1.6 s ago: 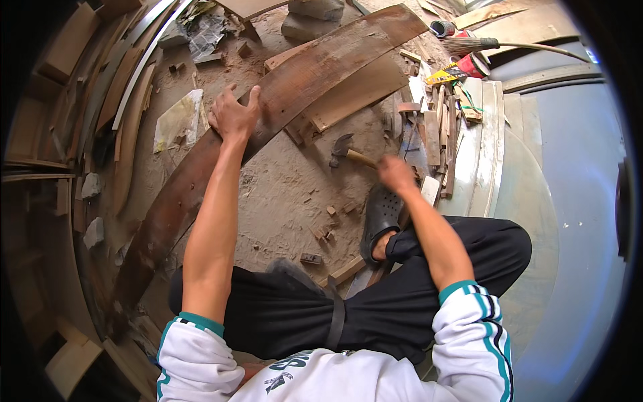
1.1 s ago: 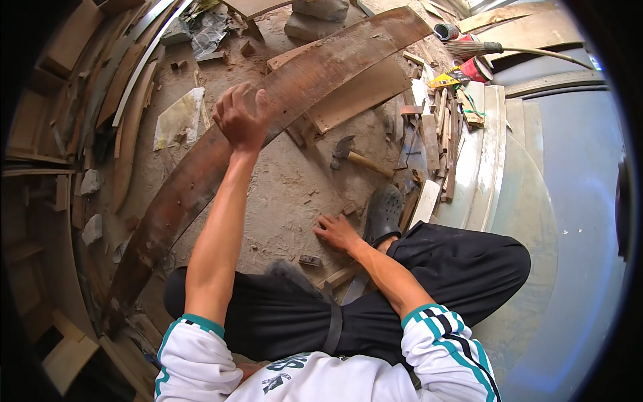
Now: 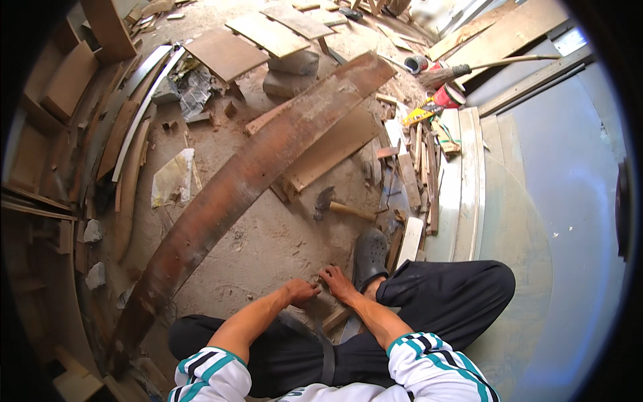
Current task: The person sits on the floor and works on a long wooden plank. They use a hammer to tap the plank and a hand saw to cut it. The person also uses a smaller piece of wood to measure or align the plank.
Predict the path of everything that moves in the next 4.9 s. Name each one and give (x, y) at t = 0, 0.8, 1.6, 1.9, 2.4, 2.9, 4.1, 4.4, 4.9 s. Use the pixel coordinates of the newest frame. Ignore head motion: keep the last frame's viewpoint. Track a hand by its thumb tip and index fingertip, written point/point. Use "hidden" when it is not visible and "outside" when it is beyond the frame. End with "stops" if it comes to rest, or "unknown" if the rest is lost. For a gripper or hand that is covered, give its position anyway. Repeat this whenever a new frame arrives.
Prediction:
small dark block: (314, 286) (329, 211) hidden hidden (292, 134) (292, 136) hidden hidden hidden
left hand: (307, 302)/(314, 292) (342, 215)/(332, 205) (350, 166)/(342, 152) (318, 140)/(310, 127) (304, 137)/(287, 119) (303, 138)/(288, 119) (344, 98)/(324, 80) (347, 102)/(335, 90) (341, 89)/(336, 85)
right hand: (329, 283)/(318, 273) (406, 211)/(411, 204) (388, 195)/(393, 200) (388, 127)/(392, 129) (335, 97)/(335, 94) (326, 91)/(329, 88) (393, 98)/(390, 104) (374, 108)/(376, 111) (363, 110)/(366, 114)

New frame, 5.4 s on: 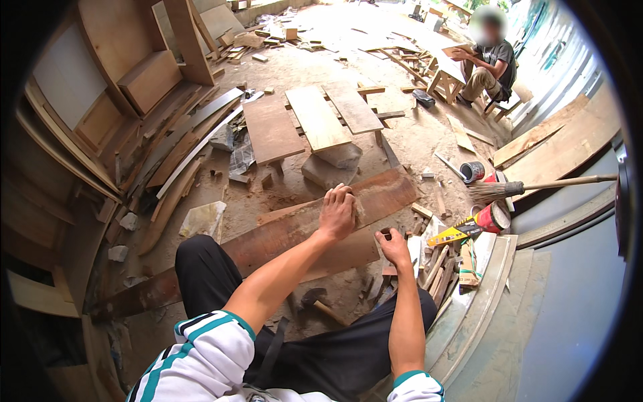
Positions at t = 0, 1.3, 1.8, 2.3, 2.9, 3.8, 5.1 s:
gray rectangular plywood board: (353, 108) (353, 108) (353, 108) (353, 108) (350, 105) (354, 107) (396, 123)
left hand: (353, 203)/(353, 196) (316, 210)/(297, 199) (312, 222)/(296, 208) (315, 224)/(298, 213) (315, 225)/(299, 215) (315, 226)/(300, 215) (313, 219)/(299, 208)
right hand: (377, 233)/(384, 233) (399, 219)/(399, 222) (368, 167)/(367, 167) (362, 132)/(366, 139) (363, 131)/(361, 134) (368, 130)/(368, 131) (440, 150)/(440, 148)

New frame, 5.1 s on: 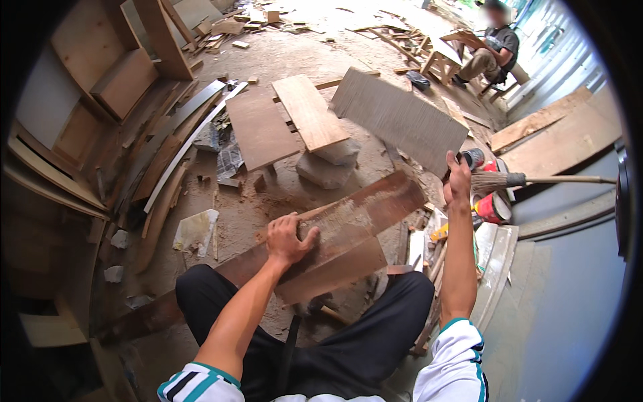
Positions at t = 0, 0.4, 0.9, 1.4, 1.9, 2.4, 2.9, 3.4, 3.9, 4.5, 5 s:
gray rectangular plywood board: (399, 121) (367, 221) (363, 225) (361, 223) (356, 220) (355, 217) (354, 216) (358, 217) stops
left hand: (312, 230)/(296, 217) (290, 225)/(285, 215) (308, 253)/(298, 239) (314, 259)/(300, 239) (316, 253)/(294, 230) (316, 256)/(295, 231) (317, 256)/(297, 229) (300, 247)/(295, 227) (296, 229)/(291, 218) (289, 221)/(287, 217) (287, 220)/(285, 217)
right hand: (445, 149)/(444, 144) (435, 192)/(428, 189) (418, 183)/(421, 178) (420, 179)/(422, 178) (419, 178)/(420, 177) (414, 170)/(417, 173) (414, 172)/(417, 172) (415, 172)/(424, 173) (412, 224)/(424, 221) (365, 294)/(373, 294) (362, 299)/(369, 298)

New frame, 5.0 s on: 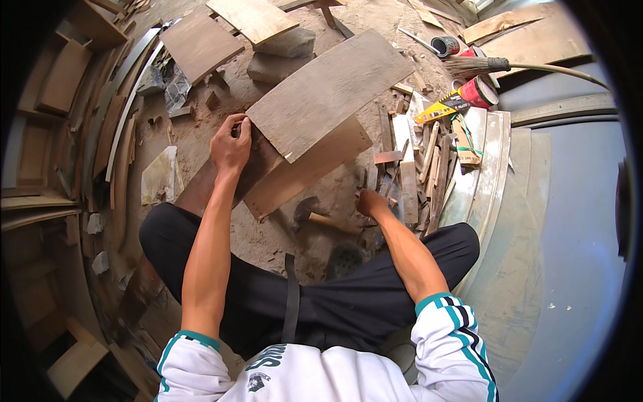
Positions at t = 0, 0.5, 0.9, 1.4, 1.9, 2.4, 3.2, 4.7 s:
small thin knife: hidden hidden hidden hidden hidden hidden (280, 130) (265, 128)
left hand: (245, 118)/(242, 117) (240, 117)/(237, 119) (230, 115)/(229, 122) (239, 113)/(234, 116) (241, 122)/(234, 120) (238, 127)/(234, 121) (250, 122)/(248, 120) (252, 119)/(253, 119)
right hand: (355, 200)/(362, 198) (349, 189)/(355, 189) (357, 184)/(358, 184) (406, 207)/(404, 209) (419, 217)/(419, 217) (422, 203)/(425, 208) (287, 133)/(291, 128) (278, 136)/(281, 139)

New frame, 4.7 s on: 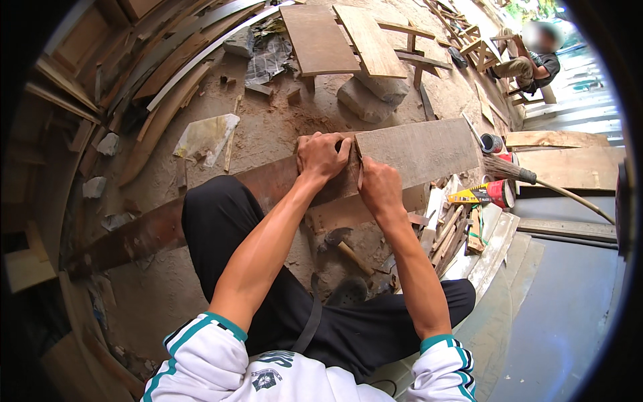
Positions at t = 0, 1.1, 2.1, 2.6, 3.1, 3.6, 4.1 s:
left hand: (350, 141)/(345, 140) (350, 141)/(347, 138) (349, 141)/(343, 138) (349, 128)/(350, 128) (351, 139)/(346, 137) (356, 138)/(352, 135) (371, 135)/(355, 138)
right hand: (367, 169)/(367, 172) (360, 154)/(360, 156) (360, 159)/(359, 159) (362, 159)/(361, 158) (362, 156)/(363, 158) (364, 152)/(367, 151) (365, 148)/(366, 151)

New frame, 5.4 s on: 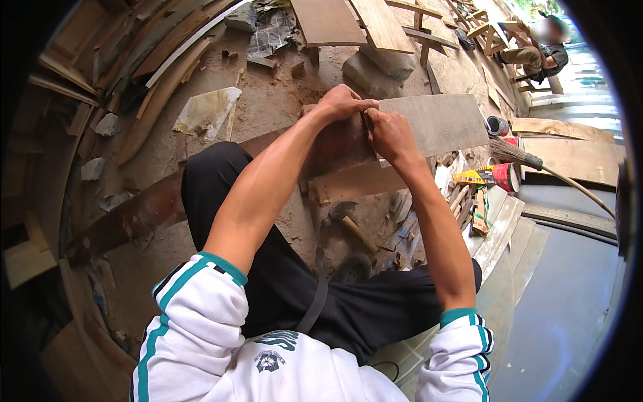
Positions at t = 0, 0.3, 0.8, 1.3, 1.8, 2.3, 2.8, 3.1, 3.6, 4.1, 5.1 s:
gray rectangular plywood board: (427, 126) (427, 126) (427, 126) (427, 126) (427, 126) (427, 126) (427, 126) (427, 126) (427, 126) (425, 125) (461, 169)
small thin knife: (366, 116) (374, 157) (373, 143) (365, 115) (382, 197) (364, 117) (373, 151) (378, 187) (362, 113) (393, 209) hidden
left hand: (377, 106)/(352, 114) (376, 108)/(354, 114) (377, 106)/(355, 116) (376, 106)/(359, 113) (379, 106)/(348, 114) (376, 105)/(357, 115) (375, 106)/(353, 115) (375, 106)/(351, 116) (375, 105)/(359, 102) (370, 104)/(358, 100) (416, 132)/(407, 137)
right hand: (372, 121)/(374, 122) (383, 171)/(382, 170) (381, 157)/(383, 155) (371, 119)/(369, 120) (389, 211)/(386, 202) (372, 126)/(371, 124) (382, 168)/(381, 168) (388, 202)/(386, 194) (368, 122)/(368, 123) (401, 222)/(397, 213) (406, 263)/(408, 263)

